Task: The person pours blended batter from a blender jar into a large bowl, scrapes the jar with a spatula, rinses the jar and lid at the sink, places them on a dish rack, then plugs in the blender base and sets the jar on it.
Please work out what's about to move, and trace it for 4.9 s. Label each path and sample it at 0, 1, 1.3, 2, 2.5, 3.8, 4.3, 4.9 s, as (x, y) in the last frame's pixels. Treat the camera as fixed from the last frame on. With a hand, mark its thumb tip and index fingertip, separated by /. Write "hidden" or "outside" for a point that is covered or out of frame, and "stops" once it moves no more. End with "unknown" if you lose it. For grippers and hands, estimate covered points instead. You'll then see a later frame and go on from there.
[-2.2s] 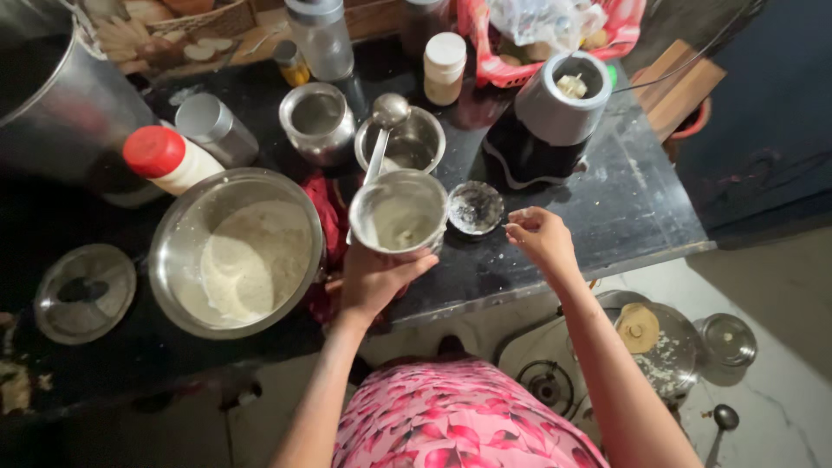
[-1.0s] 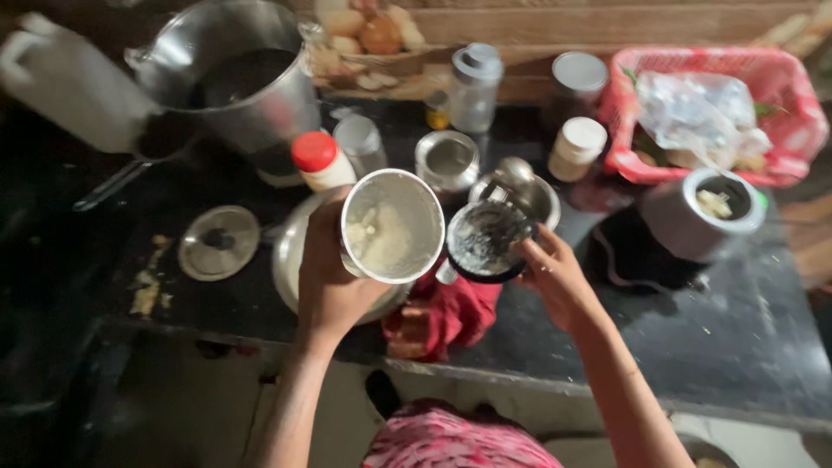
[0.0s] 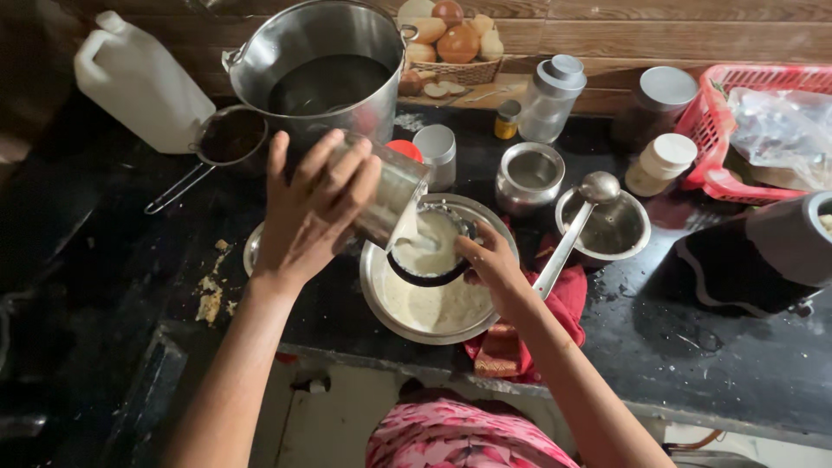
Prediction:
steel blender jar: (380, 194) (278, 222) (280, 268) (294, 286) stops
black blender jar lid: (429, 244) (428, 239) (432, 237) (434, 233) (412, 265) (424, 250) (426, 254) (419, 239)
left hand: (362, 192)/(373, 160) (335, 242)/(271, 212) (332, 275)/(270, 263) (364, 277)/(337, 258) (366, 246)/(383, 229) (360, 211)/(409, 206) (378, 203)/(431, 203) (374, 211)/(412, 192)
right hand: (457, 241)/(451, 229) (456, 236)/(452, 228) (462, 235)/(461, 222) (461, 234)/(460, 221) (448, 233)/(434, 203) (465, 282)/(457, 277) (476, 272)/(460, 262) (477, 271)/(453, 250)

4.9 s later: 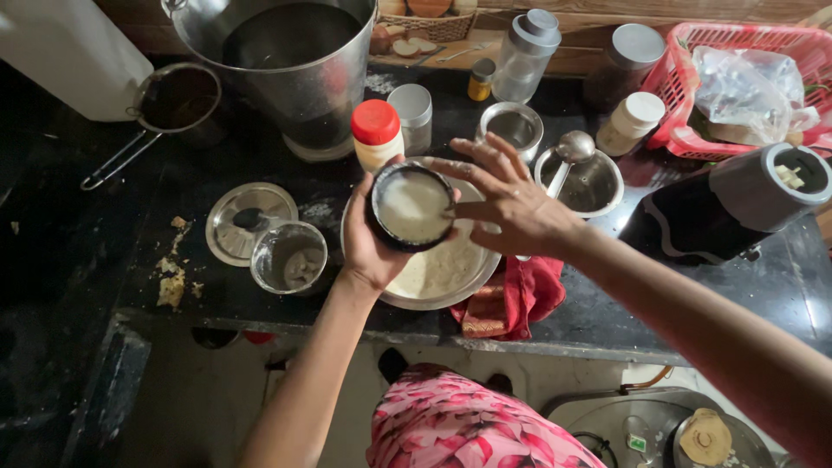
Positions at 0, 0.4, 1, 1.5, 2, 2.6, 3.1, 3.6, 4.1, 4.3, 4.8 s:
black blender jar lid: (412, 205) (407, 202) (415, 209) (408, 206) (421, 198) (419, 195) (397, 190) (392, 210) (389, 214) (395, 230) (410, 192)
left hand: (364, 177)/(404, 156) (388, 179)/(402, 157) (375, 171)/(409, 165) (394, 170)/(415, 160) (410, 170)/(425, 153) (409, 170)/(423, 153) (385, 168)/(391, 146) (393, 188)/(392, 170) (372, 188)/(381, 173) (347, 185)/(366, 178) (321, 233)/(280, 208)
right hand: (471, 237)/(448, 216) (441, 266)/(416, 238) (423, 260)/(395, 223) (448, 224)/(415, 193) (433, 241)/(417, 218) (424, 233)/(409, 232) (438, 238)/(430, 221) (453, 263)/(431, 243) (425, 255)/(417, 217) (419, 232)/(432, 212) (442, 198)/(443, 199)

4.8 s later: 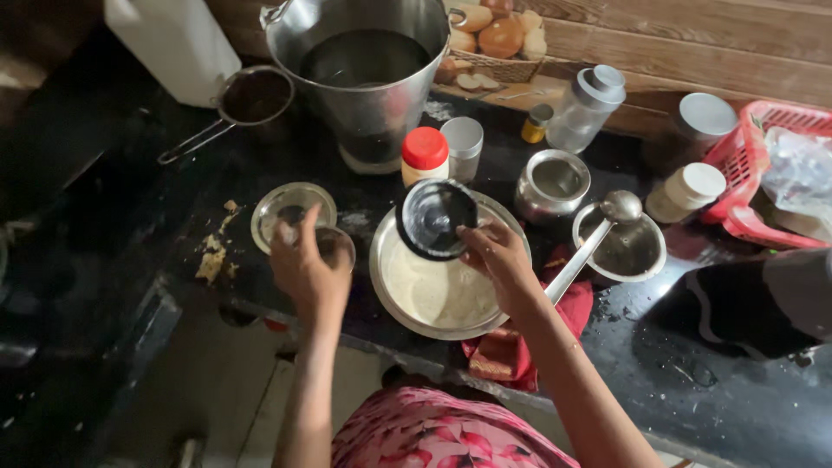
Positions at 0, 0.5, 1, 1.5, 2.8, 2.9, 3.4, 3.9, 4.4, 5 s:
steel blender jar: (333, 250) (316, 254) (279, 209) outside outside outside outside stops
black blender jar lid: (437, 220) (453, 213) (472, 144) (260, 177) outside outside outside outside outside outside
left hand: (346, 243)/(314, 213) (339, 270)/(326, 267) (313, 222)/(291, 251) (11, 394)/outside outside outside outside outside outside outside
right hand: (467, 231)/(467, 232) (479, 226)/(482, 233) (493, 163)/(501, 176) (284, 202)/(303, 208) outside outside outside outside outside outside

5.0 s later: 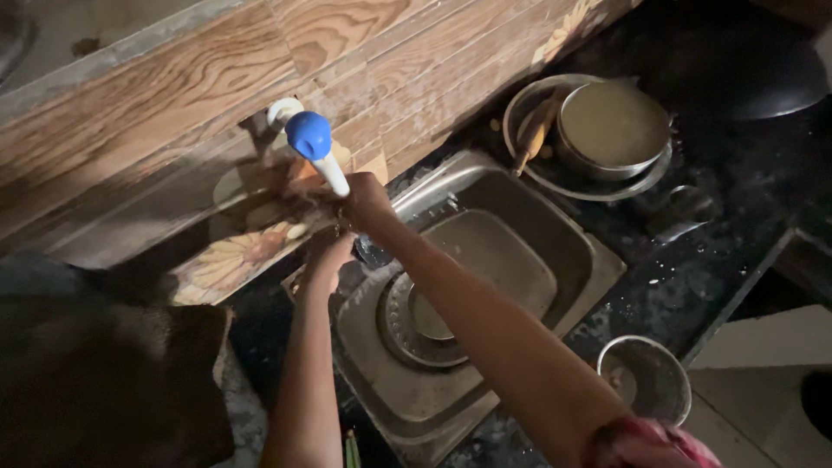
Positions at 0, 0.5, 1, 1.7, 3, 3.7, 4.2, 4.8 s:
steel blender jar: (641, 381) (641, 381) (641, 381) (641, 381) (641, 381) (629, 353) (492, 270) (344, 205)
black blender jar lid: (369, 250) (371, 229) (364, 219) (323, 217) (356, 244) (490, 430) (476, 434) (476, 434)
left hand: (360, 219)/(358, 225) (338, 201)/(351, 203) (368, 187)/(352, 197) (360, 226)/(344, 206) (332, 230)/(338, 229) (512, 422)/(498, 407) (445, 319)/(411, 255) (365, 220)/(354, 206)
right hand: (339, 194)/(337, 195) (357, 188)/(357, 184) (373, 183)/(365, 191) (372, 192)/(335, 209) (383, 259)/(392, 220) (584, 368)/(594, 352) (486, 295)/(474, 271) (413, 191)/(412, 220)

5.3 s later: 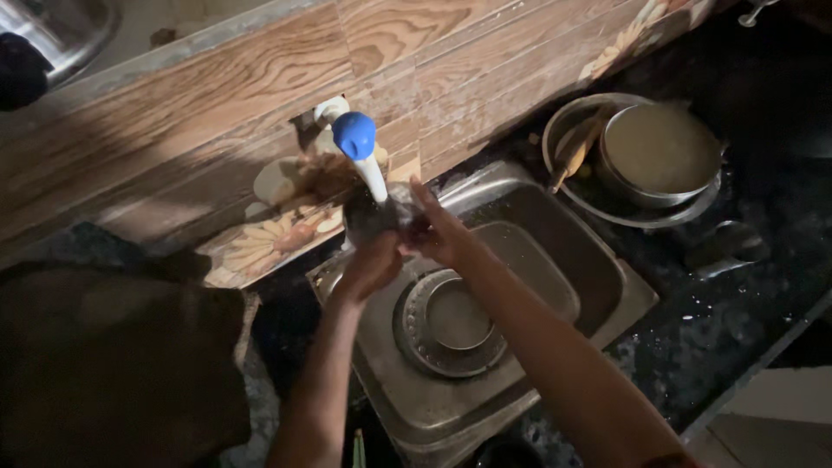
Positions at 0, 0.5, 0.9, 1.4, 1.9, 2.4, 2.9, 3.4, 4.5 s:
steel blender jar: (383, 218) (410, 203) (400, 235) (408, 240) (391, 239) (408, 242) (413, 207) (383, 218) (405, 229)
left hand: (411, 241)/(417, 222) (377, 209)/(383, 205) (374, 218)/(390, 217) (367, 209)/(382, 216) (376, 209)/(380, 217) (370, 208)/(378, 211) (443, 232)/(438, 223) (421, 233)/(419, 229) (402, 228)/(396, 220)
right hand: (416, 195)/(412, 195) (399, 203)/(412, 206) (388, 257)/(383, 207) (387, 261)/(385, 226) (377, 273)/(386, 217) (427, 213)/(412, 249) (450, 173)/(433, 181) (424, 183)/(395, 197) (441, 207)/(411, 218)

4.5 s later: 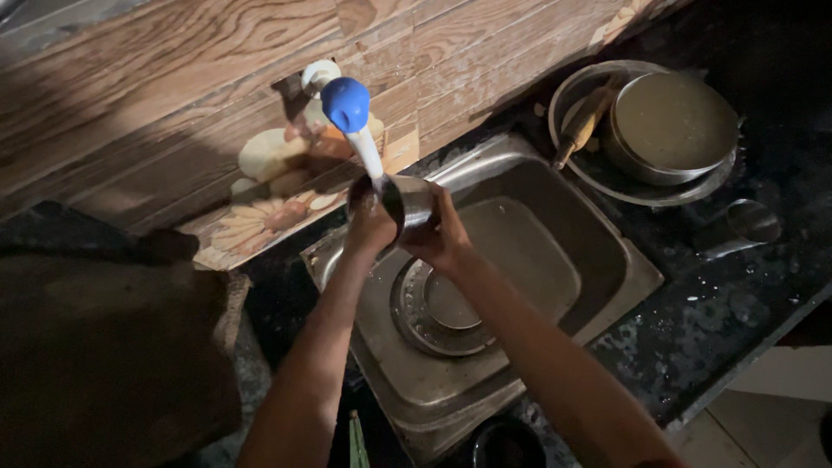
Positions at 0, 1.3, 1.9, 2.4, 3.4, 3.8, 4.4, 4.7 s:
steel blender jar: (399, 208) (382, 194) (388, 247) (298, 250) (401, 244) (389, 230) (457, 282) (502, 292)
black blender jar lid: (507, 445) (495, 457) (493, 278) (402, 257) (425, 312) (416, 306) (455, 361) (475, 395)
blue tap handle: (345, 103) (345, 103) (345, 103) (345, 103) (339, 123) (344, 119) (337, 115) (337, 115)
left hand: (396, 205)/(390, 197) (417, 216)/(375, 219) (341, 271)/(388, 262) (316, 272)/(339, 233) (408, 230)/(391, 240) (409, 232)/(385, 234) (401, 298)/(442, 284) (437, 310)/(481, 316)
right hand: (437, 185)/(406, 196) outside/(460, 417) (514, 251)/(479, 245) (400, 250)/(401, 220) (321, 94)/(311, 89) (320, 150)/(346, 89) (451, 317)/(461, 278) (491, 326)/(524, 282)

